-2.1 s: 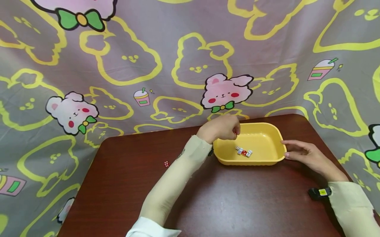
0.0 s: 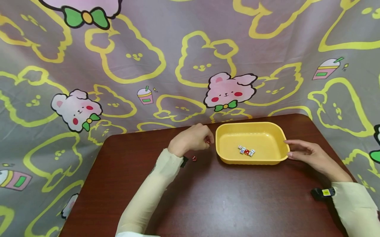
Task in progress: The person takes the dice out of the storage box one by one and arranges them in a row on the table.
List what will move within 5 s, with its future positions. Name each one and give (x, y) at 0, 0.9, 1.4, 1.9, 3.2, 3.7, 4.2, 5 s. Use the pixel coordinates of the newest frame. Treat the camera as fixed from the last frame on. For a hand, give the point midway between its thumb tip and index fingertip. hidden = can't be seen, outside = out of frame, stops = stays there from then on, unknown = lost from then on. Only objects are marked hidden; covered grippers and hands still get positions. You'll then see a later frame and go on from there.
red die: (207, 142) (191, 147) (182, 151) (178, 152) (175, 158) (176, 159) (177, 160) hidden
left hand: (209, 145) (192, 149) (184, 152) (180, 154) (176, 159) (177, 160) (178, 161) (182, 158)

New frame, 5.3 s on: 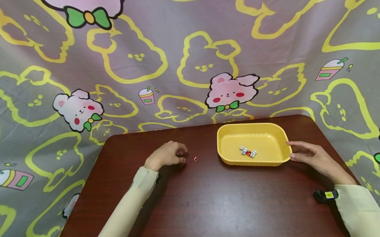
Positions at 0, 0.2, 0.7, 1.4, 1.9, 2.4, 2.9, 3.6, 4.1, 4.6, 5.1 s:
left hand: (185, 157) (188, 156) (194, 151) (206, 145) (220, 140) (232, 140) (239, 142) (247, 143) (249, 143) (252, 146) (253, 149)

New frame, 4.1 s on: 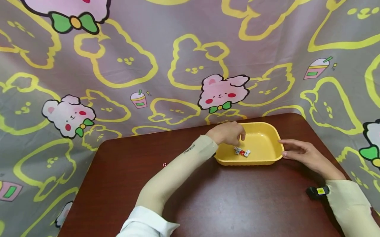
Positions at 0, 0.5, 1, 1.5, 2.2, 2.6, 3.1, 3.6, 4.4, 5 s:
red die: (242, 153) (242, 153) (242, 153) (242, 153) hidden hidden hidden (240, 136) (225, 138) (216, 142)
left hand: (242, 143) (245, 146) (246, 148) (245, 150) (244, 151) (244, 149) (247, 142) (241, 139) (228, 142) (217, 145)

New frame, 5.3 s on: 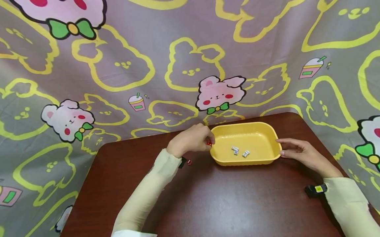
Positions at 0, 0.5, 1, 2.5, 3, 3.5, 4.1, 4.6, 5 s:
red die: (210, 144) (198, 146) (192, 149) (164, 161) (158, 162) (155, 166) stops
left hand: (211, 146) (201, 149) (193, 152) (166, 163) (159, 165) (155, 168) stops

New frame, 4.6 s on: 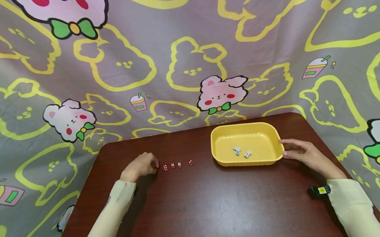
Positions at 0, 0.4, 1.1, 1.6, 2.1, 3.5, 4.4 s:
left hand: (155, 170) (156, 170) (157, 170) (159, 165) (182, 144) (222, 135) (236, 133)

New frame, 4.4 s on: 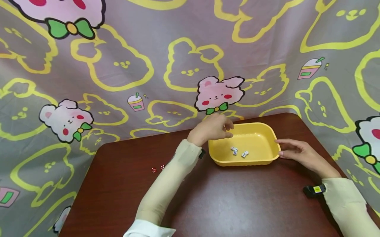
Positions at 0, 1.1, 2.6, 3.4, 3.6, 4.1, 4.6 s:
left hand: (233, 133) (239, 140) (233, 148) (235, 145) (236, 144) (238, 139) (238, 137)

